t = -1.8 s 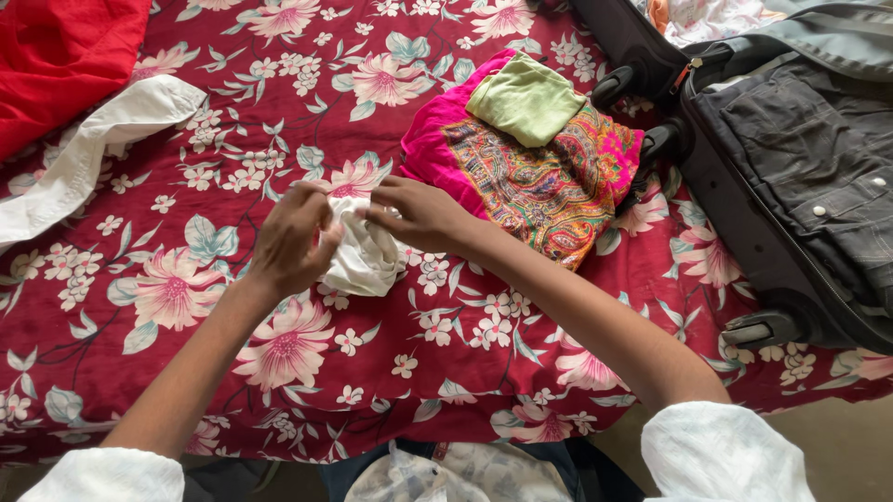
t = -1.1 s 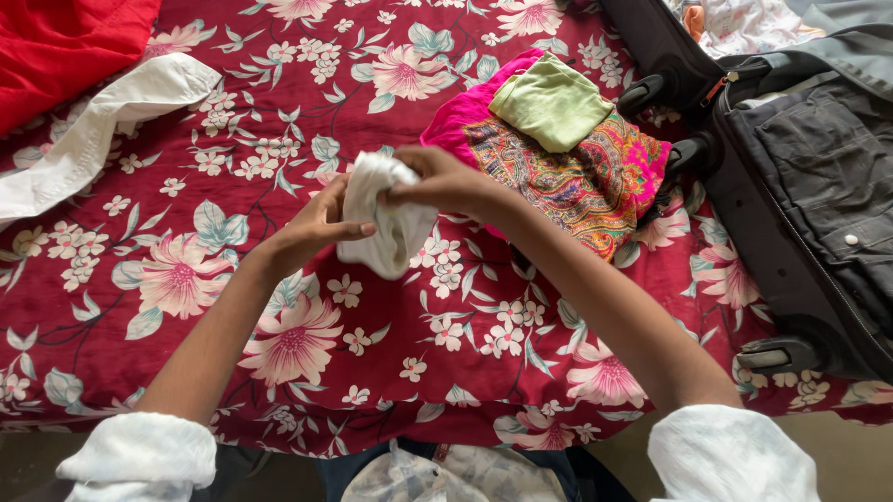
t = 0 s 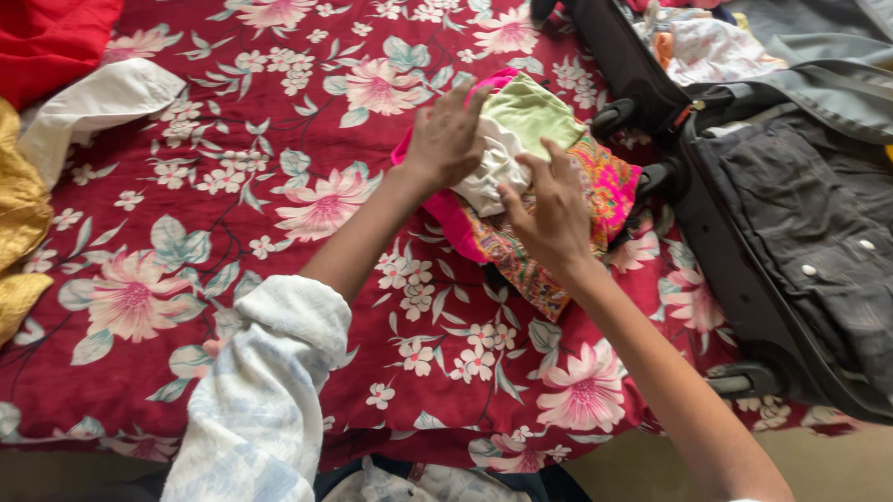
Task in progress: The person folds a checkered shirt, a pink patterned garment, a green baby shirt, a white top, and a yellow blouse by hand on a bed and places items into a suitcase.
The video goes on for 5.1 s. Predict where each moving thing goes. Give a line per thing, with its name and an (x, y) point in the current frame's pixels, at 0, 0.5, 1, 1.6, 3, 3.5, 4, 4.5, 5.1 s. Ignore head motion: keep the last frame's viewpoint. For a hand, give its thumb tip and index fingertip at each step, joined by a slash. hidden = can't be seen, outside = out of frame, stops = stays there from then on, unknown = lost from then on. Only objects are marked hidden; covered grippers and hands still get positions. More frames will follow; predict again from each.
yellow blouse: (17, 223) (17, 223) (17, 223) (17, 223) outside outside outside (160, 199) (126, 199)
left hand: (479, 137)/(483, 90) (493, 168)/(498, 123) (492, 165)/(496, 121) (377, 158)/(364, 100) outside outside outside (103, 99)/(75, 81) (95, 255)/(70, 240)
right hand: (500, 190)/(521, 153) (481, 213)/(504, 152) (479, 211)/(499, 150) (379, 192)/(396, 123) (151, 212)/(86, 186) (269, 41)/(247, 18) outside (370, 78)/(381, 53) (329, 144)/(329, 128)

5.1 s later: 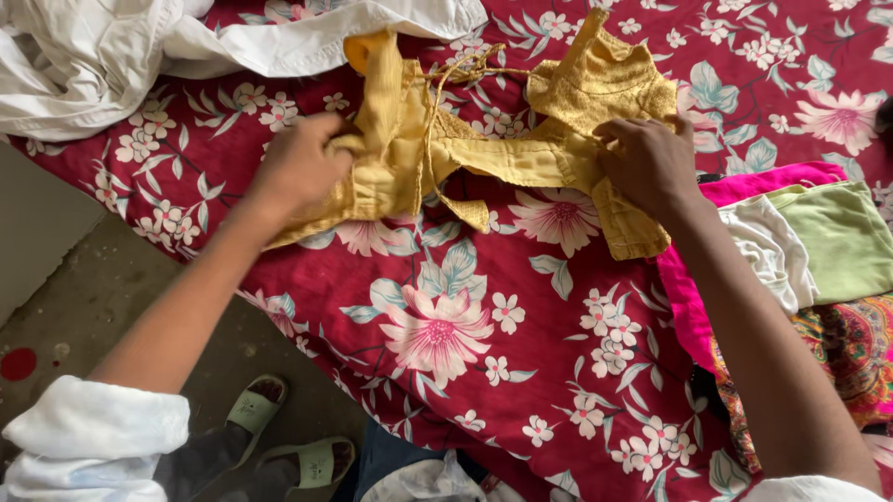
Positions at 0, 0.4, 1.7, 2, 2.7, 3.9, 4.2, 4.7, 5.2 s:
yellow blouse: (481, 153) (462, 162) (501, 153) (470, 153) (400, 167) (356, 173) (369, 171) stops
left hand: (352, 159)/(337, 134) (289, 105)/(278, 74) (573, 15)/outside (548, 5)/outside unknown
right hand: (594, 151)/(599, 135) (575, 116)/(591, 85) (571, 195)/(638, 91) (537, 207)/(601, 126) (454, 175)/(480, 126) (368, 268)/(352, 190) (364, 305)/(348, 222) (422, 165)/(457, 114) (435, 177)/(454, 150)

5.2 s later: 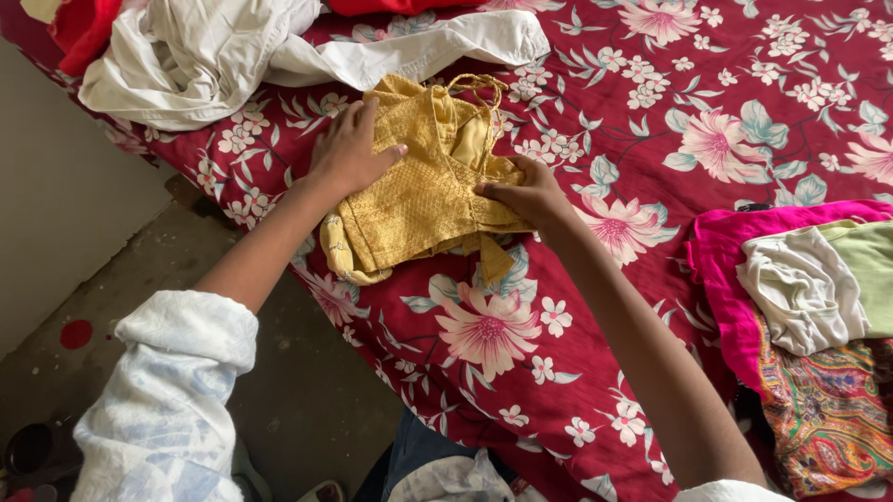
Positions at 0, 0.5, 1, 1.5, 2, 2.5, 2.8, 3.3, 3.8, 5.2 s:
yellow blouse: (421, 181) (414, 185) (435, 165) (536, 172) (555, 174) (559, 163) (562, 154) (557, 154) (554, 161) (544, 231)
left hand: (406, 150)/(373, 91) (392, 135)/(365, 102) (463, 47)/(446, 43) (647, 18)/(604, 2) (674, 48)/(644, 15) (653, 93)/(644, 93) (654, 78)/(642, 62) (640, 88)/(620, 58) (611, 95)/(606, 71) (538, 140)/(528, 118)
right hand: (479, 189)/(495, 167) (461, 197)/(493, 136) (470, 187)/(487, 130) (735, 94)/(719, 74) (737, 122)/(731, 113) (640, 131)/(715, 70) (690, 119)/(734, 61) (623, 167)/(635, 128) (572, 185)/(585, 137) (613, 270)/(597, 250)

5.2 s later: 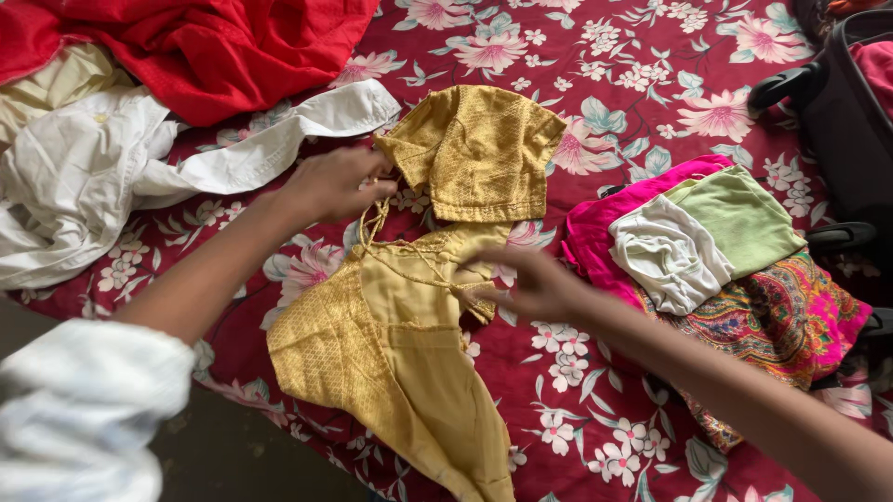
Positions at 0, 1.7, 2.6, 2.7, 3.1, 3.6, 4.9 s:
yellow blouse: (426, 272) (470, 180) (446, 250) (449, 262) (453, 271) (455, 267) (457, 232)
left hand: (387, 194)/(376, 173) (450, 43)/(445, 17) (384, 235)/(400, 216) (379, 252)/(401, 228) (369, 286)/(400, 239) (429, 298)/(424, 233) (415, 164)/(403, 153)

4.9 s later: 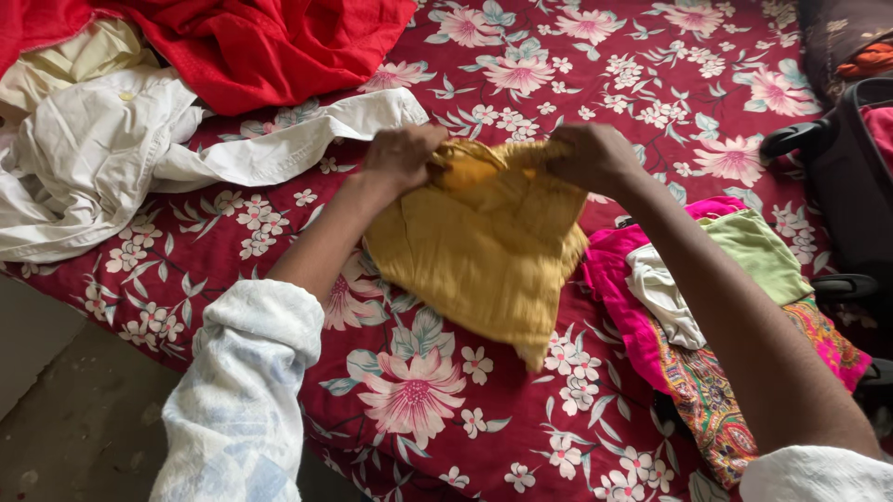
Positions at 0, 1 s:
yellow blouse: (477, 240) (462, 272)
left hand: (443, 166)/(433, 153) (468, 282)/(475, 223)
right hand: (549, 173)/(558, 153) (475, 289)/(481, 228)

